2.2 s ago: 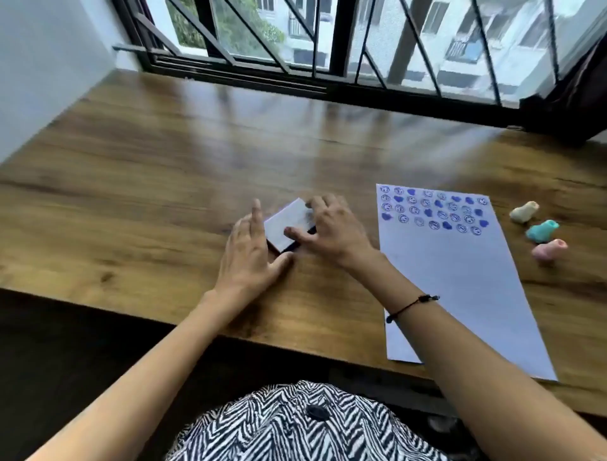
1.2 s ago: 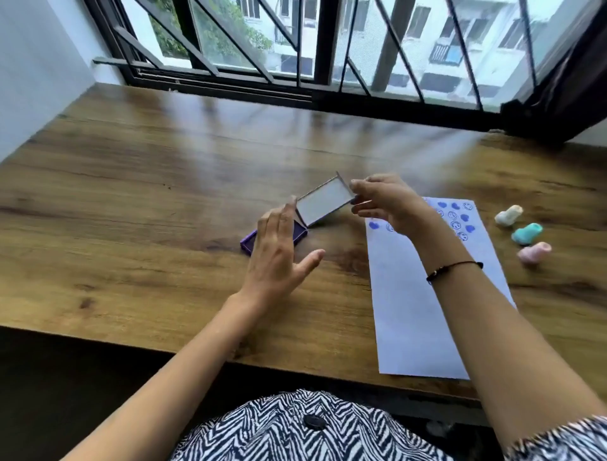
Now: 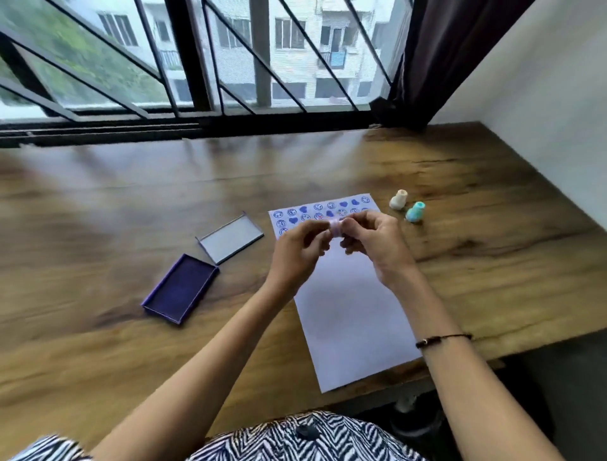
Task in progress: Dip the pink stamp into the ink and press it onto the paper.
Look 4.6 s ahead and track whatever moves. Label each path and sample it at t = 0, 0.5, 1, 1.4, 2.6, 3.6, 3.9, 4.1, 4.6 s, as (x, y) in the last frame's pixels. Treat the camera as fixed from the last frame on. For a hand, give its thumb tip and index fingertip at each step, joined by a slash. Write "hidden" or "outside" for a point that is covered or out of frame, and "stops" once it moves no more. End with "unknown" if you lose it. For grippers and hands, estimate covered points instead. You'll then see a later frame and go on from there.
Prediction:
pink stamp: (341, 227) (169, 283) (217, 261) (250, 245) hidden (314, 276) (327, 279) (329, 281) (434, 235)
pink stamp cap: (333, 228) (151, 299) (115, 308) (209, 279) (305, 281) (305, 273) (318, 277) (320, 277) hidden
left hand: (327, 232)/(332, 223) (155, 295)/(158, 297) (118, 306)/(119, 306) (212, 280)/(213, 279) (307, 280)/(309, 285) (303, 271)/(309, 274) (316, 278)/(323, 275) (321, 276)/(325, 275) (380, 242)/(390, 246)
right hand: (338, 221)/(341, 224) (175, 277)/(173, 277) (167, 290)/(158, 290) (248, 246)/(248, 239) (287, 243)/(288, 244) (308, 268)/(308, 265) (318, 269)/(320, 265) (319, 270)/(321, 266) (433, 224)/(431, 220)

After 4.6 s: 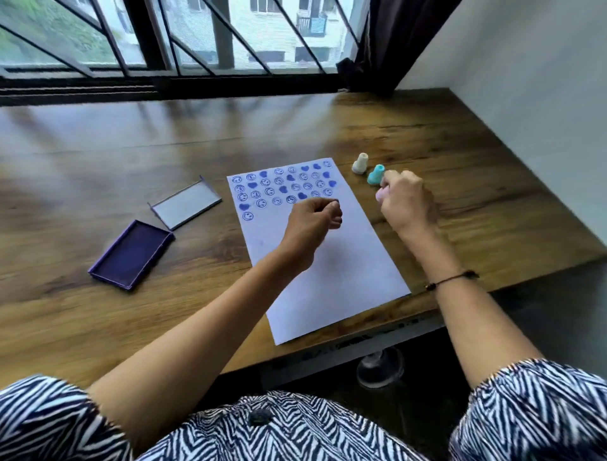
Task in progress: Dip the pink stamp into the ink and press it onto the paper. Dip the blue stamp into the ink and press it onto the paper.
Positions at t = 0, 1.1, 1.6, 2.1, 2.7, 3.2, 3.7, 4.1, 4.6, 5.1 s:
blue stamp: (377, 175) (222, 214) (125, 254) (126, 253) (276, 203) (265, 210) (263, 211) (269, 204) (283, 217) (296, 232)
blue stamp cap: hidden (212, 218) (118, 292) (113, 295) (245, 226) (259, 235) (259, 233) (261, 233) (264, 232) (285, 236)
left hand: (334, 203)/(344, 205) (207, 214)/(215, 215) (109, 286)/(116, 288) (102, 288)/(109, 289) (245, 222)/(249, 215) (262, 230)/(267, 226) (262, 228)/(269, 223) (262, 228)/(270, 223) (260, 229)/(266, 222) (284, 232)/(288, 232)
right hand: (387, 184)/(387, 180) (220, 213)/(212, 208) (123, 252)/(115, 254) (126, 253)/(116, 257) (273, 209)/(269, 202) (265, 205)/(265, 200) (264, 206)/(262, 206) (271, 207)/(264, 204) (276, 220)/(275, 212) (289, 233)/(288, 227)

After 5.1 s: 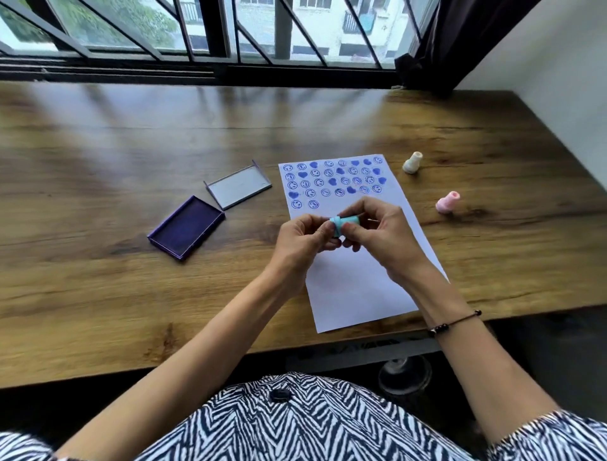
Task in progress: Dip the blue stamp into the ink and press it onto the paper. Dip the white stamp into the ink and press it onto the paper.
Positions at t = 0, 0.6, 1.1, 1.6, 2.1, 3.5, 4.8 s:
blue stamp: (346, 224) (425, 179) stops
white stamp: (413, 163) (413, 163) (399, 162) (264, 205) (194, 207) (334, 194) (349, 175)
white stamp cap: hidden hidden hidden (249, 205) (193, 247) (319, 207) (315, 209)
left hand: (334, 222)/(338, 223) (377, 174)/(387, 184) (348, 177)/(357, 182) (253, 204)/(256, 199) (186, 238)/(196, 244) (321, 205)/(328, 203) (317, 206)/(321, 203)
right hand: (339, 224)/(339, 218) (437, 167)/(427, 173) (406, 149)/(403, 150) (264, 201)/(256, 197) (185, 197)/(173, 198) (335, 190)/(334, 186) (344, 174)/(349, 169)

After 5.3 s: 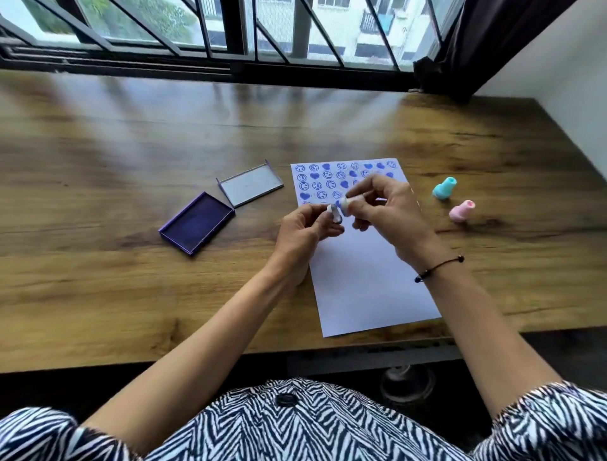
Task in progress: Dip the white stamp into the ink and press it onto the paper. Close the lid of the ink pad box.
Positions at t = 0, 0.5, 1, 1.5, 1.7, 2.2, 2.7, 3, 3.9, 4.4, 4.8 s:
white ink pad lid: (250, 184) (250, 184) (250, 184) (250, 184) (257, 181) (249, 169) (182, 188) (202, 212) (208, 228) (205, 226) (213, 225)
white stamp: (352, 205) (377, 215) (438, 229) (450, 229) stops
white stamp cap: (335, 213) (370, 215) hidden hidden hidden hidden hidden hidden hidden hidden hidden
left hand: (332, 211)/(338, 208) (368, 212)/(373, 214) (392, 217)/(397, 211) (286, 194)/(281, 174) (256, 196)/(240, 168) (247, 190)/(232, 160) (195, 215)/(162, 173) (166, 241)/(146, 183) (163, 240)/(153, 189) stops
right hand: (345, 203)/(349, 199) (372, 210)/(381, 210) (454, 216)/(449, 213) (365, 188)/(371, 186) (294, 180)/(299, 183) (273, 145)/(269, 170) (175, 171)/(169, 199) (181, 237)/(208, 212) (190, 250)/(221, 215) (189, 246)/(221, 210) (199, 247)/(229, 212)

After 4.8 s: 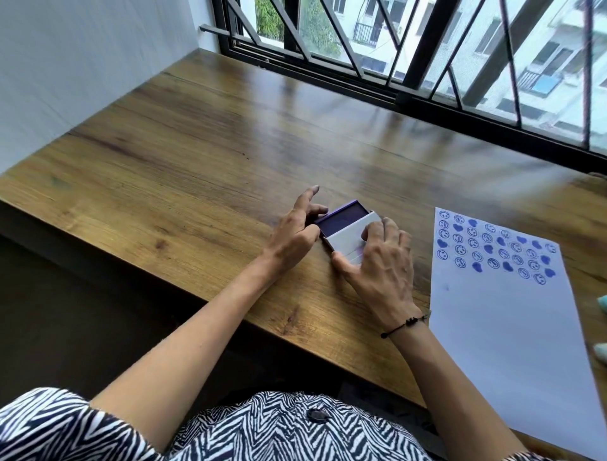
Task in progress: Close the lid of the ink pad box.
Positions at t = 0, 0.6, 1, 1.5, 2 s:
white ink pad lid: (353, 238) (347, 233) (365, 228) (354, 230) (345, 224)
left hand: (315, 232)/(319, 188) (322, 218)/(324, 181) stops
right hand: (335, 252)/(370, 231) (327, 243)/(363, 223) (349, 243)/(377, 219) (342, 246)/(366, 222) (330, 237)/(353, 213)

